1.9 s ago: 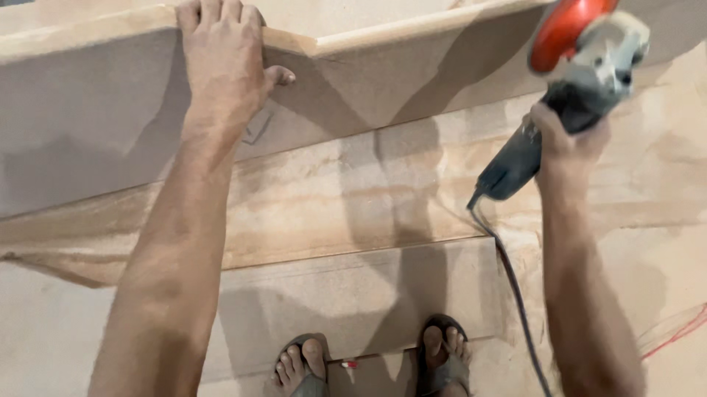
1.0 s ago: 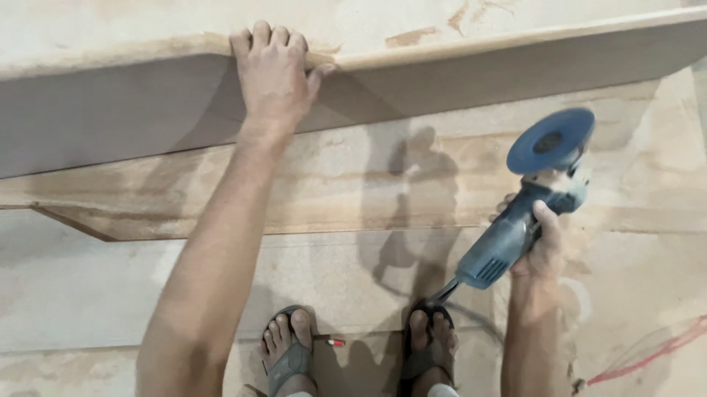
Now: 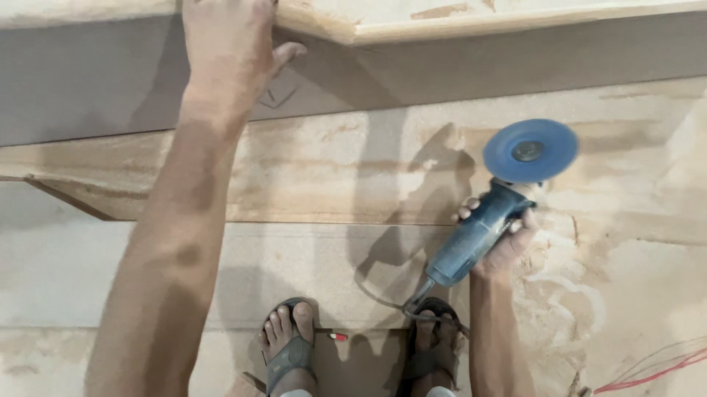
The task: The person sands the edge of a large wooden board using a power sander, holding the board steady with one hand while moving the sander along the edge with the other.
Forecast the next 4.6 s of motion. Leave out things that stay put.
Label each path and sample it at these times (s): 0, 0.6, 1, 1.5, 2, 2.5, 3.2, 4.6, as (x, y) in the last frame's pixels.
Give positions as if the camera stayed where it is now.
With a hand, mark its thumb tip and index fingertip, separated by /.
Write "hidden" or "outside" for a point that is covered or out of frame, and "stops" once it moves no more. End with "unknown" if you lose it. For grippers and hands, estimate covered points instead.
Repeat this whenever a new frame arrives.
corded power sander with orange disc: (499, 204) (527, 155) (477, 108) (429, 102) (430, 103) (441, 110) (440, 109) (482, 152)
large angled wooden board with pencil arrow: (348, 72) (346, 90) (335, 76) (327, 76) (326, 77) (331, 80) (332, 78) hidden
left hand: (303, 52)/outside (313, 86)/(285, 39) (307, 75)/(279, 24) (305, 76)/(278, 28) (306, 74)/(279, 27) (304, 68)/(278, 16) (303, 67)/(275, 15) unknown
right hand: (535, 208)/(489, 186) (575, 162)/(516, 137) (449, 143)/(489, 117) (412, 138)/(454, 103) (413, 140)/(454, 110) (418, 143)/(460, 121) (417, 140)/(454, 121) (486, 159)/(474, 146)

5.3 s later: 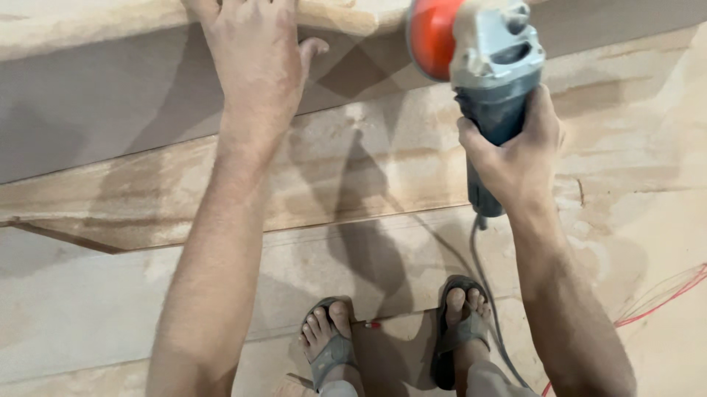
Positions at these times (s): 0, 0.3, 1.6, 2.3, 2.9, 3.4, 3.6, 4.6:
corded power sander with orange disc: (494, 86) (464, 76) (612, 131) (649, 164) (632, 177) (604, 157) (597, 144) (503, 62)
large angled wooden board with pencil arrow: (359, 61) (345, 61) hidden (382, 66) (312, 76) (331, 73) (331, 75) (336, 70)
right hand: (466, 121)/(498, 90) (442, 113)/(481, 83) (591, 148)/(607, 122) (673, 169)/(629, 155) (669, 194)/(612, 167) (623, 166)/(595, 148) (568, 157)/(575, 131) (484, 114)/(536, 60)

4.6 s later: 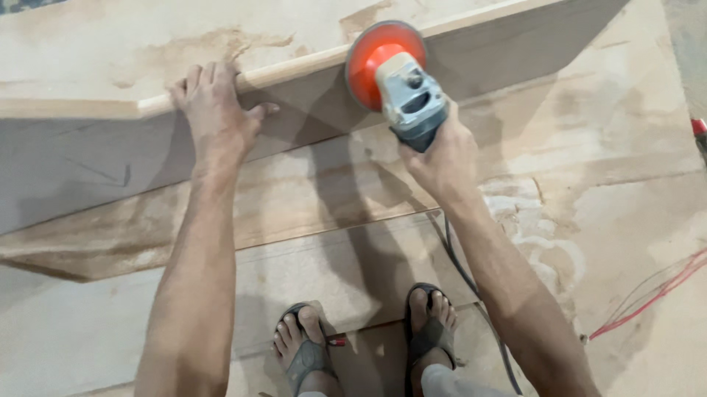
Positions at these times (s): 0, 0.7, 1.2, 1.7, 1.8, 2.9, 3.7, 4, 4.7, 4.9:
corded power sander with orange disc: (407, 94) (527, 85) (374, 98) (491, 85) (438, 84) (390, 82) (495, 78) (438, 74) (566, 58) (576, 66)
large angled wooden board with pencil arrow: (276, 110) (284, 114) (284, 110) (284, 111) (281, 112) (281, 108) (282, 114) (286, 112) (291, 108) (293, 111)
left hand: (276, 110)/(238, 73) (275, 113)/(234, 76) (278, 107)/(237, 68) (276, 110)/(233, 67) (277, 110)/(233, 68) (281, 103)/(236, 58) (276, 114)/(235, 69) (281, 110)/(239, 67) (284, 112)/(243, 68) (283, 119)/(243, 76)
right hand: (399, 137)/(433, 90) (497, 110)/(524, 88) (371, 143)/(409, 99) (463, 110)/(494, 88) (425, 117)/(458, 93) (389, 130)/(421, 99) (459, 109)/(498, 79) (421, 120)/(460, 90) (531, 82)/(559, 58) (540, 95)/(564, 74)

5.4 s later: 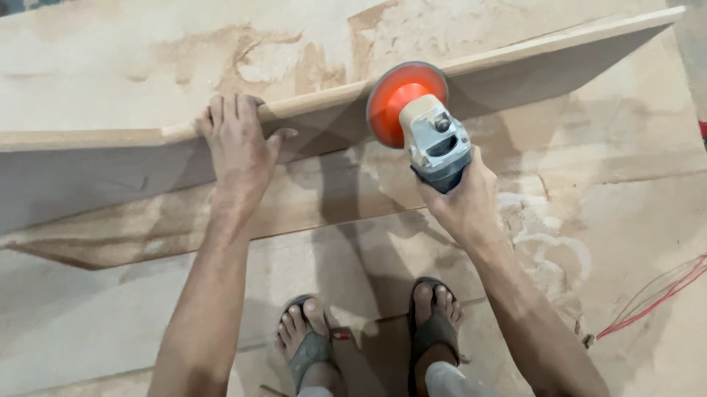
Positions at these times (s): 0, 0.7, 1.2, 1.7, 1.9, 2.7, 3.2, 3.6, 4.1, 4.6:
corded power sander with orange disc: (431, 135) (460, 117) (535, 106) (404, 117) (507, 99) (379, 109) (594, 93) (421, 119) (514, 82) (517, 60)
large angled wooden board with pencil arrow: (300, 127) (290, 124) (292, 126) (304, 126) (298, 123) (294, 125) (312, 137) (313, 142) (301, 122) (293, 116)
left hand: (293, 135)/(261, 103) (279, 138)/(248, 108) (283, 134)/(251, 105) (291, 137)/(263, 107) (289, 136)/(260, 107) (286, 132)/(260, 101) (298, 146)/(269, 121) (303, 152)/(277, 128) (290, 134)/(261, 106) (286, 127)/(260, 99)
right hand: (420, 174)/(453, 147) (449, 157)/(483, 125) (513, 137)/(536, 109) (416, 168)/(444, 134) (490, 141)/(522, 98) (388, 151)/(423, 122) (561, 119)/(591, 92) (428, 156)/(459, 125) (502, 118)/(523, 82) (500, 99)/(514, 81)

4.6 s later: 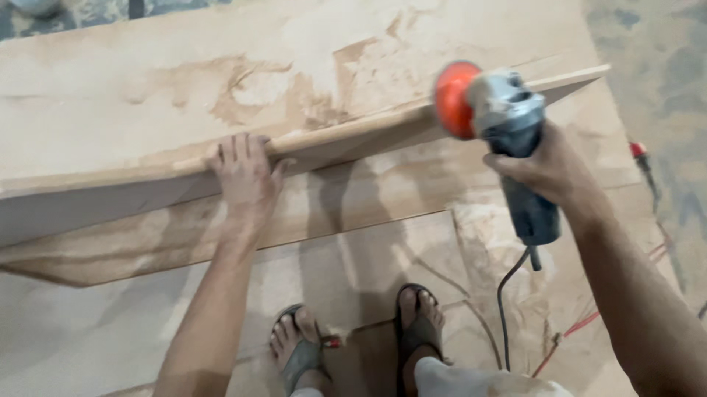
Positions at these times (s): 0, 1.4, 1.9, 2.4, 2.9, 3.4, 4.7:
corded power sander with orange disc: (506, 124) (504, 190) (366, 166) (446, 147) (354, 162) (524, 155) (523, 160)
left hand: (288, 166)/(265, 141) (288, 162)/(258, 130) (281, 162)/(254, 132) (282, 164)/(249, 132) (280, 161)/(250, 129) (281, 167)/(247, 131) (284, 161)/(251, 121)
right hand: (491, 157)/(502, 139) (506, 198)/(497, 178) (365, 205)/(397, 181) (433, 184)/(462, 162) (357, 208)/(392, 176) (489, 175)/(512, 161) (493, 173)/(516, 159)

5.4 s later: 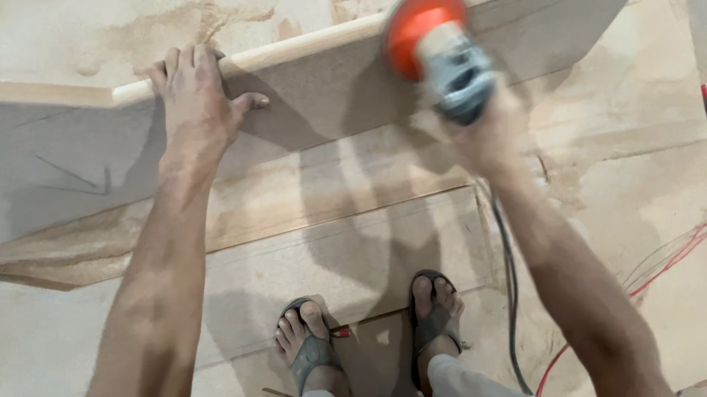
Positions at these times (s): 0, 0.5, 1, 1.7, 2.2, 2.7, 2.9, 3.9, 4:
corded power sander with orange disc: (451, 68) (533, 104) (467, 111) (375, 96) (516, 72) (324, 96) (413, 80) (553, 54) (485, 56)
large angled wooden board with pencil arrow: (271, 105) (273, 110) (269, 109) (261, 110) (261, 111) (256, 110) (266, 108) stops
left hand: (264, 104)/(218, 56) (265, 114)/(219, 71) (253, 113)/(214, 82) (244, 121)/(203, 90) (246, 119)/(204, 90) (241, 118)/(214, 83) (253, 115)/(214, 85) (250, 115)/(208, 85) (248, 115)/(206, 83)
right hand: (439, 116)/(473, 76) (511, 118)/(519, 97) (451, 123)/(448, 108) (382, 142)/(412, 106) (487, 100)/(509, 74) (343, 145)/(367, 93) (416, 129)/(439, 88) (510, 85)/(540, 62) (454, 111)/(489, 78)

